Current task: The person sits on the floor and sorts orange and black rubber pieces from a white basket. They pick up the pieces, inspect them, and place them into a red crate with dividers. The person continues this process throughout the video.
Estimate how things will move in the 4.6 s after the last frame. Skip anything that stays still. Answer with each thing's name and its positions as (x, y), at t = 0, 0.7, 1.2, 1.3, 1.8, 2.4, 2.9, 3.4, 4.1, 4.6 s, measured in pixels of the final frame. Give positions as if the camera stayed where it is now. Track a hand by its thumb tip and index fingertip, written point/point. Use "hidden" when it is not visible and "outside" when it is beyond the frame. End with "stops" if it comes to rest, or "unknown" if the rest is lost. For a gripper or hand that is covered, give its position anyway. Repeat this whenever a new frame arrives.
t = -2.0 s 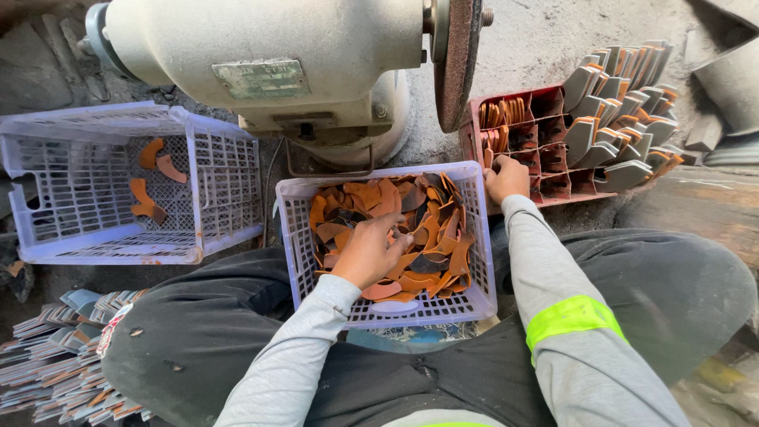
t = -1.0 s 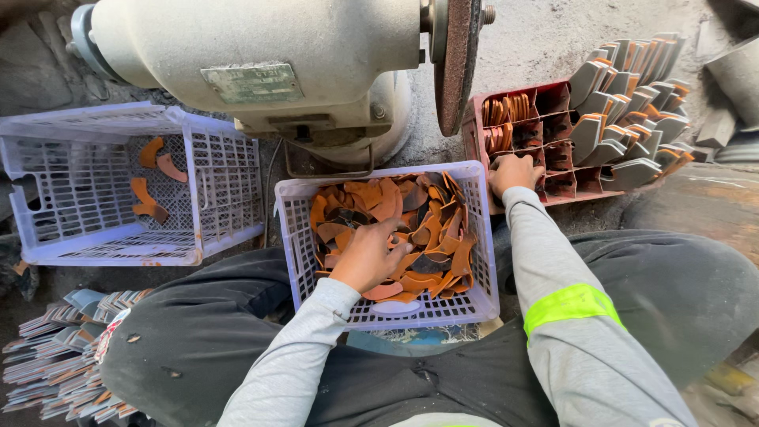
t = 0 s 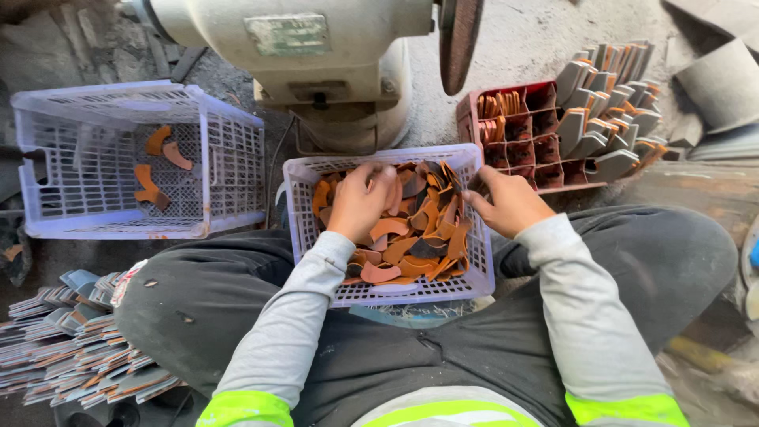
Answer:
stack of curved orange rubber pieces: hidden hidden (401, 223) (389, 222) (390, 199) (386, 196) (388, 198) (393, 204) (402, 179) (416, 201)
curved pinkish-red rubber piece: hidden hidden hidden hidden hidden (450, 202) (448, 182) (433, 161) (437, 195) hidden
left hand: (390, 173)/(388, 177) (449, 273)/(442, 261) (389, 231)/(383, 216) (382, 228)/(377, 207) (383, 207)/(380, 194) (375, 203)/(373, 189) (379, 204)/(373, 196) (384, 206)/(388, 199) (392, 203)/(393, 170) (394, 204)/(405, 188)
right hand: (466, 198)/(475, 185) (466, 181)/(470, 162) (447, 198)/(446, 181) (449, 202)/(448, 189) (446, 233)/(448, 235) (467, 212)/(468, 200) (472, 184)/(470, 173) (445, 172)/(453, 176) (466, 149)/(460, 145) (439, 173)/(430, 168)

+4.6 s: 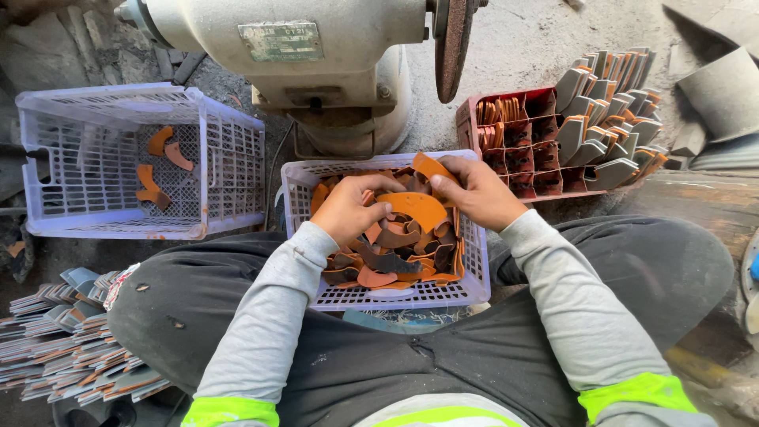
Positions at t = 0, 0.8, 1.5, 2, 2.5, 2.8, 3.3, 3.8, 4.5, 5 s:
stack of curved orange rubber pieces: (413, 206) (414, 195) (396, 188) (390, 190) (392, 191) (394, 188) (411, 201) (405, 189) stops
left hand: (391, 208)/(401, 192) (388, 176)/(398, 168) (380, 164)/(388, 151) (371, 162)/(381, 153) (376, 164)/(385, 156) (373, 162)/(385, 154) (398, 174)/(402, 176) (387, 167)/(392, 170) stops
right hand: (436, 179)/(427, 173) (429, 184)/(408, 180) (413, 218)/(397, 181) (406, 226)/(394, 190) (403, 224)/(401, 203) (402, 222)/(408, 197) (418, 198)/(415, 197) (402, 211)/(404, 200) (434, 173)/(434, 168) (415, 198)/(411, 191)

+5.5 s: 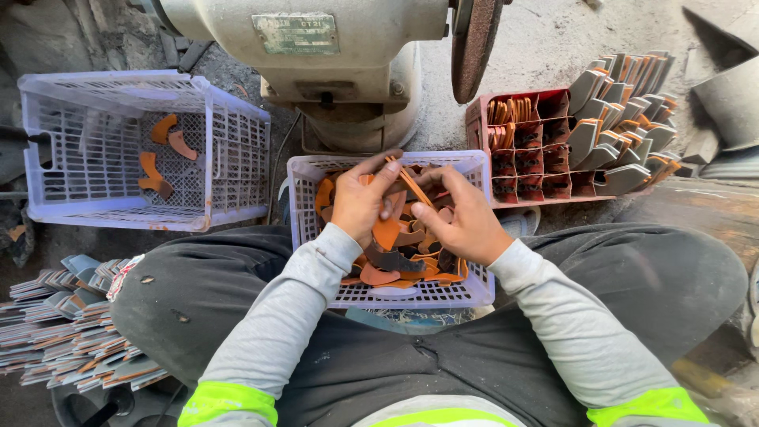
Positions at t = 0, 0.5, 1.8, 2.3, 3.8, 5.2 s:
stack of curved orange rubber pieces: (413, 186) (411, 185) (416, 176) (410, 182) (408, 172) (436, 181)
curved orange rubber piece: (387, 225) (385, 228) (378, 222) (380, 225) (378, 227) (417, 206)
left hand: (394, 165)/(401, 155) (395, 164)/(407, 145) (391, 162)/(399, 143) (394, 159)/(402, 141) (395, 163)/(397, 160) (408, 178)/(413, 165)
right hand: (416, 208)/(421, 180) (417, 226)/(417, 192) (436, 197)/(425, 178) (422, 216)/(418, 186) (417, 211)/(403, 185) (451, 172)/(441, 170)

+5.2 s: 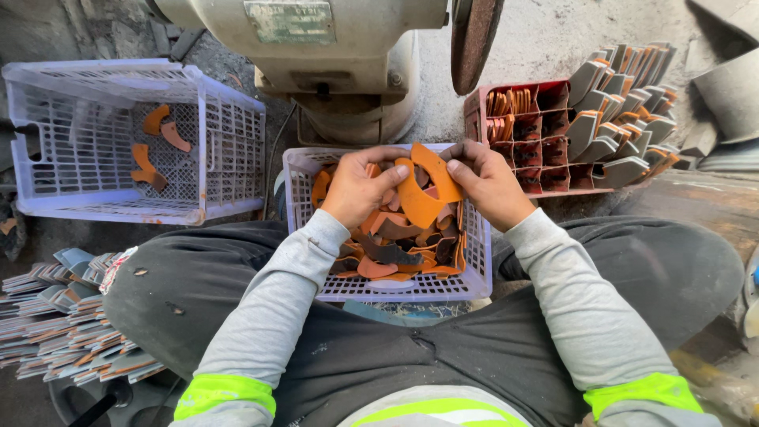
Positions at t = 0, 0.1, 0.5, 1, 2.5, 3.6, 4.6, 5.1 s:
stack of curved orange rubber pieces: (434, 173) (437, 179) (432, 193) (441, 176) (407, 176) (507, 125) hidden hidden
curved orange rubber piece: (415, 199) (421, 194) (425, 205) (416, 196) (376, 212) hidden hidden hidden
left hand: (405, 171)/(411, 158) (407, 169)/(413, 158) (415, 176)/(418, 164) (403, 166)/(402, 162) (377, 151)/(386, 151) (420, 185)/(419, 178) (407, 198)/(409, 193) (394, 172)/(400, 166)
right hand: (449, 165)/(439, 163) (444, 171)/(432, 172) (432, 187)/(417, 194) (446, 162)/(447, 168) (427, 189)/(413, 170) (510, 125)/(515, 121) (488, 161)/(495, 156) (467, 208)/(475, 204)

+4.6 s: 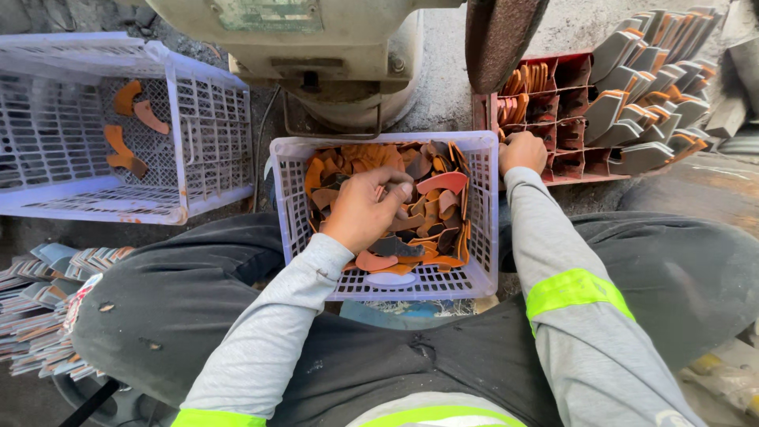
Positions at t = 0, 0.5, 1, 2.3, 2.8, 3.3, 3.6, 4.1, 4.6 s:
left hand: (408, 189)/(410, 183) (395, 167)/(402, 158) (319, 128)/(324, 116) (370, 200)/(317, 189) (349, 172)/(304, 186) (369, 194)/(314, 202) (389, 197)/(343, 201) (378, 180)/(339, 186) (376, 173)/(354, 184)
right hand: (495, 139)/(503, 133) (472, 192)/(480, 187) (396, 221)/(395, 208) (392, 191)/(395, 172) (395, 249)/(384, 212) (379, 183)/(386, 143) (386, 175)/(404, 145) (376, 181)/(395, 142) (378, 180)/(392, 162)

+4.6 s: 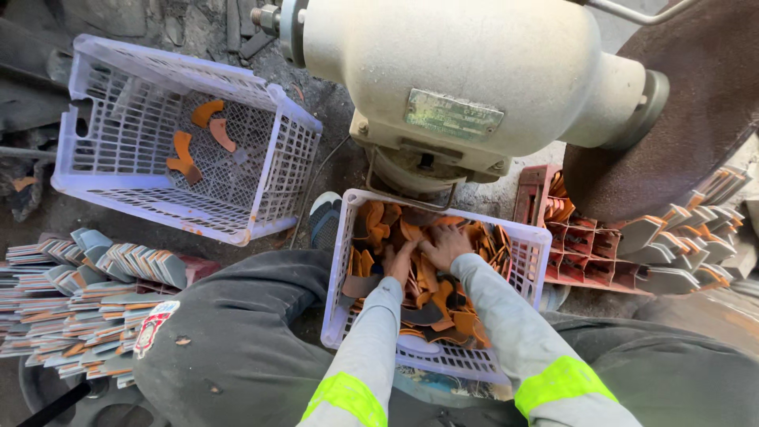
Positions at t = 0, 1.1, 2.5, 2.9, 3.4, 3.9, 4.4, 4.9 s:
curved orange rubber piece: hidden hidden hidden hidden hidden (414, 265) (406, 293) (407, 245)
curved orange rubber piece: hidden hidden hidden hidden hidden hidden (466, 268) (471, 243)
left hand: (415, 234)/(387, 238) (391, 283)/(392, 272) (422, 244)/(419, 223) (422, 257)/(422, 245) (399, 285)/(402, 255) (403, 281)/(412, 255) (432, 289)/(433, 258) (412, 216)/(416, 215)
right hand: (416, 241)/(429, 226) (479, 283)/(474, 267) (437, 259)/(442, 240) (477, 289)/(482, 270) (469, 275)/(474, 261) (467, 269)/(479, 254) (478, 280)/(471, 270) (478, 252)/(477, 240)

